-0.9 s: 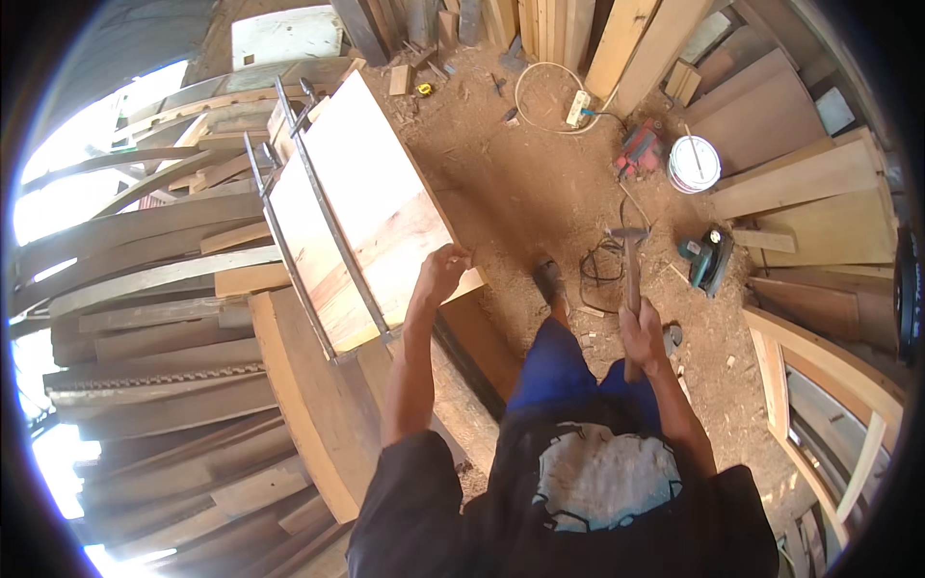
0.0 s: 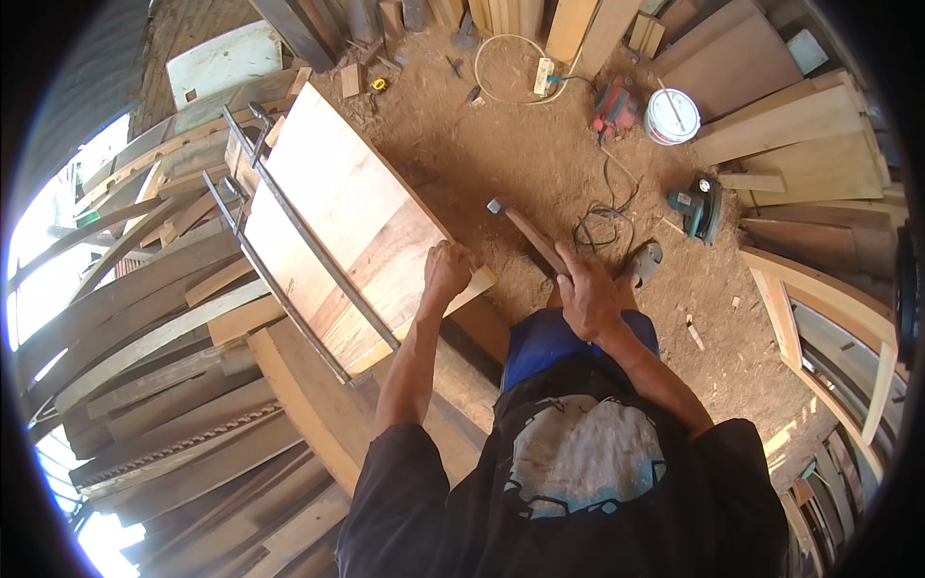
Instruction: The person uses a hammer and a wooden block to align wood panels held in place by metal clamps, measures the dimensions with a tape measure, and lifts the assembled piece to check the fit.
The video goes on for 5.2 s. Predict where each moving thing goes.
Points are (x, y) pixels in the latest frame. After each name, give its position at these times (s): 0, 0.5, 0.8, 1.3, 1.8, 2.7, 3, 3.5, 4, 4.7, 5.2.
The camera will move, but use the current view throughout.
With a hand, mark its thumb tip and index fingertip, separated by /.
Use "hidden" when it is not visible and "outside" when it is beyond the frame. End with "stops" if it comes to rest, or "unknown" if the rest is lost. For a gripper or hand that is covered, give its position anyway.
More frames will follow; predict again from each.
wooden-handled hammer: (536, 240) (528, 245) (512, 249) (511, 252) (524, 228) (511, 252) (522, 203) (510, 249) (515, 226) (515, 242) (516, 237)
left hand: (469, 257)/(470, 259) (473, 259)/(470, 261) (470, 258)/(468, 260) (469, 260)/(469, 263) (477, 260)/(460, 254) (452, 287)/(459, 279) (457, 286)/(460, 280) stops
right hand: (563, 280)/(565, 246) (550, 283)/(553, 251) (543, 275)/(537, 240) (545, 273)/(538, 239) (557, 268)/(548, 233) (548, 278)/(541, 244) (551, 252)/(551, 216) (546, 253)/(539, 217) (551, 256)/(543, 227) stops

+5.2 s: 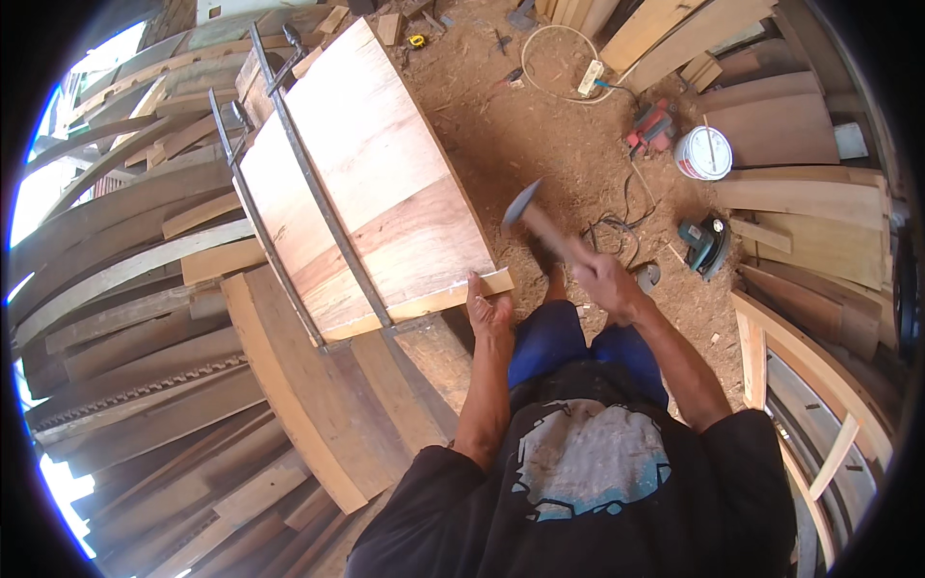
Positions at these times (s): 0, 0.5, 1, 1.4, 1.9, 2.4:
wooden-handled hammer: (552, 236) (554, 235) (607, 236) (691, 220) (663, 227) hidden
left hand: (472, 274)/(474, 267) (471, 275)/(473, 268) (471, 275)/(477, 271) (480, 270)/(493, 265) (484, 277)/(494, 267) (493, 279)/(488, 303)
right hand: (583, 267)/(577, 239) (580, 281)/(570, 251) (609, 242)/(609, 230) (687, 219)/(685, 229) (667, 246)/(667, 247) (640, 63)/(638, 66)

